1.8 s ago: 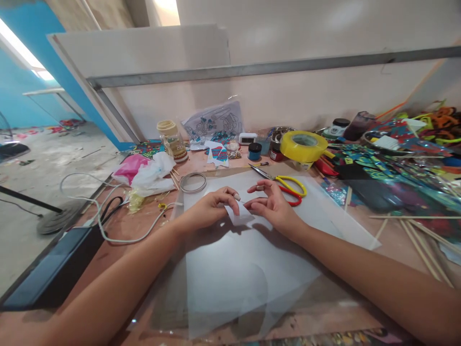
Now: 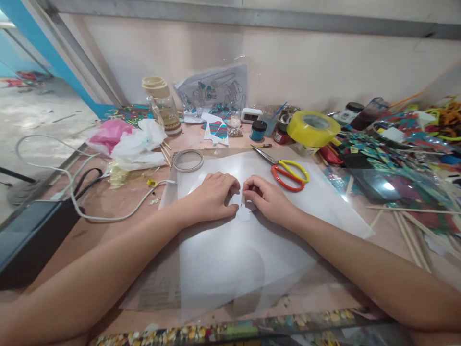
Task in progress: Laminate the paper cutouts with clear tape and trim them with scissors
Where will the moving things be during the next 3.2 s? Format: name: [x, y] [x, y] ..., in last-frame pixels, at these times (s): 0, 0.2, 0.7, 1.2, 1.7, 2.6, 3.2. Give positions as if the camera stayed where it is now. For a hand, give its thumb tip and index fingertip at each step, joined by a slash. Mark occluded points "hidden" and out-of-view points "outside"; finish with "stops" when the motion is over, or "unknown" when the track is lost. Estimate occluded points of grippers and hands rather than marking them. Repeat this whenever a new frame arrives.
small paper cutout, white with a blue and pink patterned side: [242, 209] [242, 207] [241, 206] [242, 207] [242, 208] [240, 188] [242, 181]
left hand: [234, 205]/[237, 194] [235, 205]/[237, 189] [235, 205]/[236, 187] [235, 205]/[236, 186] [235, 206]/[238, 186] [240, 191]/[236, 192] [240, 182]/[238, 186]
right hand: [245, 192]/[245, 195] [245, 197]/[245, 196] [241, 199]/[241, 194] [241, 199]/[239, 186] [242, 197]/[234, 193] [247, 189]/[245, 189] [246, 193]/[246, 196]

